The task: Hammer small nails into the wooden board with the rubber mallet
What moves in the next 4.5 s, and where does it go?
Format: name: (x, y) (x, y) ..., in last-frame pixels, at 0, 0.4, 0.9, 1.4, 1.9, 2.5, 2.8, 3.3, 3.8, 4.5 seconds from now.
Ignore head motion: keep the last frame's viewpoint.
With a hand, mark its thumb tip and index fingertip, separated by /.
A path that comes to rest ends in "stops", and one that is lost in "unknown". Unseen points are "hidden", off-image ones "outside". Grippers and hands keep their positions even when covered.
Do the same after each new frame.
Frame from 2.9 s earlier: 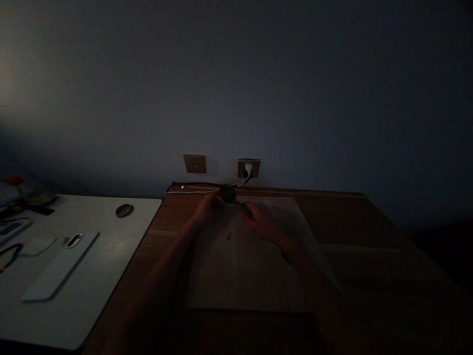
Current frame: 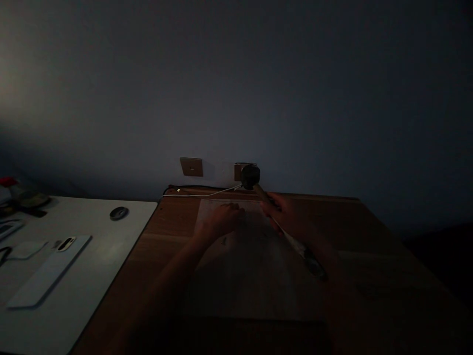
black rubber mallet: (268, 200) (273, 198) (249, 216) (250, 217) (250, 216) (249, 215) (248, 215) (248, 216) (249, 216) (259, 214)
left hand: (238, 222)/(242, 220) (225, 210)/(232, 210) (219, 211)/(226, 212) (221, 210)/(228, 207) (223, 211)/(227, 206) (226, 213)/(227, 196) (228, 212)/(227, 195) (227, 212)/(227, 195) (228, 214)/(230, 197) (224, 242)/(229, 235)
right hand: (260, 203)/(260, 206) (265, 201)/(266, 205) (241, 222)/(241, 221) (246, 221)/(247, 224) (246, 221)/(245, 222) (242, 221)/(240, 220) (242, 220)/(242, 222) (243, 222)/(241, 223) (244, 222)/(241, 222) (252, 220)/(252, 220)

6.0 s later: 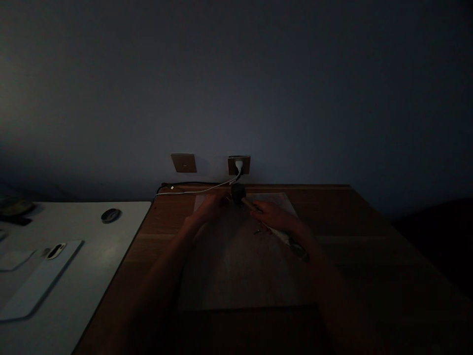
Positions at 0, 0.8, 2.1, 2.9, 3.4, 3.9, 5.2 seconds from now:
black rubber mallet: (255, 208) (253, 207) (259, 210) (264, 200) (268, 205) (253, 217) (269, 215)
pale wooden board: (245, 246) (245, 246) (245, 246) (244, 247) (248, 259) stops
left hand: (224, 205)/(231, 200) (224, 207)/(230, 204) (230, 207)/(233, 206) (227, 207)/(232, 201) (228, 215)/(235, 207) (228, 215)/(234, 205) (243, 227)/(247, 221)
right hand: (250, 214)/(247, 214) (249, 211)/(247, 211) (254, 213)/(252, 216) (262, 202)/(260, 203) (267, 208)/(265, 211) (248, 224)/(245, 224) (265, 215)/(266, 220)

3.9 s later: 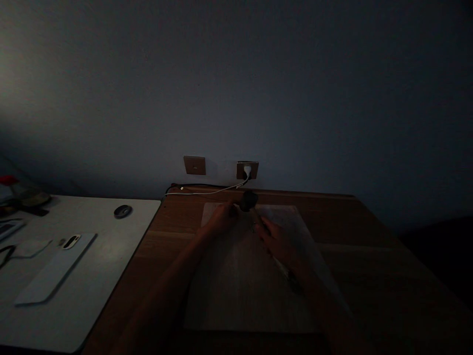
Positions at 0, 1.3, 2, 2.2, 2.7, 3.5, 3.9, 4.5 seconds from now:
black rubber mallet: (260, 220) (276, 219) (277, 220) (277, 220) (276, 220) (274, 220) (273, 220) (266, 221)
left hand: (235, 218)/(241, 208) (249, 230)/(253, 224) (249, 225)/(253, 225) (239, 212)/(245, 209) (240, 215)/(245, 214) (240, 215)/(245, 214) (241, 214)/(245, 214) (241, 217)/(247, 205)
right hand: (255, 226)/(252, 226) (272, 219)/(272, 224) (272, 217)/(272, 223) (273, 216)/(272, 227) (271, 217)/(271, 228) (269, 219)/(269, 228) (267, 220)/(268, 229) (262, 226)/(265, 233)

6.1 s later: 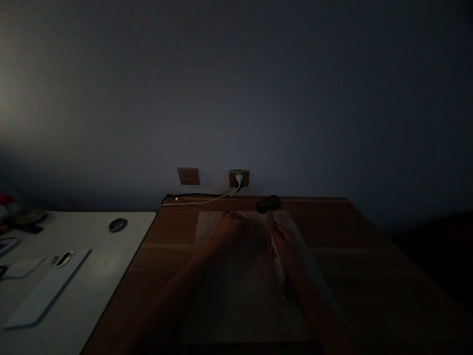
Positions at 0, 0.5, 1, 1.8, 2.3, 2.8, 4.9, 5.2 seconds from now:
black rubber mallet: (272, 226) (271, 225) (270, 226) (265, 233) (266, 233) (264, 233) (278, 228) (280, 228)
left hand: (245, 228)/(246, 229) (244, 221)/(250, 219) (246, 223)/(250, 222) (246, 226)/(250, 211) (246, 225)/(250, 210) (247, 225)/(250, 209) (248, 233)/(252, 234) (255, 221)/(260, 220)
right hand: (267, 224)/(267, 232) (265, 225)/(265, 233) (266, 228)/(267, 241) (263, 239)/(260, 244) (263, 239)/(258, 239) (263, 240)/(258, 238) (274, 230)/(271, 238) (274, 229)/(269, 236)

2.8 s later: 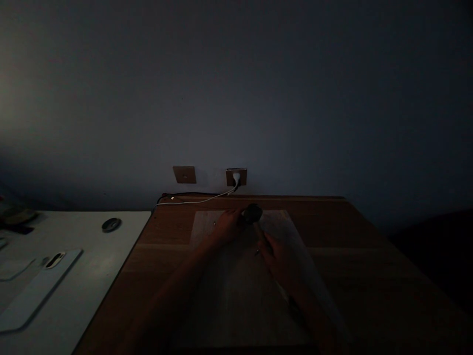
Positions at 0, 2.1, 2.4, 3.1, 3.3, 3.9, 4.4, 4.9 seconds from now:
black rubber mallet: (261, 233) (276, 228) (277, 228) (277, 229) (279, 232) (275, 234) (273, 235) (287, 232)
left hand: (244, 225)/(247, 209) (245, 233)/(250, 234) (253, 221)/(258, 220) (252, 223)/(257, 222) (251, 223)/(257, 211) (251, 222)/(256, 209) (251, 222)/(255, 212) (261, 254)/(262, 250)
right hand: (260, 240)/(255, 238) (272, 231)/(269, 238) (272, 230)/(267, 236) (272, 232)/(274, 241) (274, 236)/(274, 244) unknown

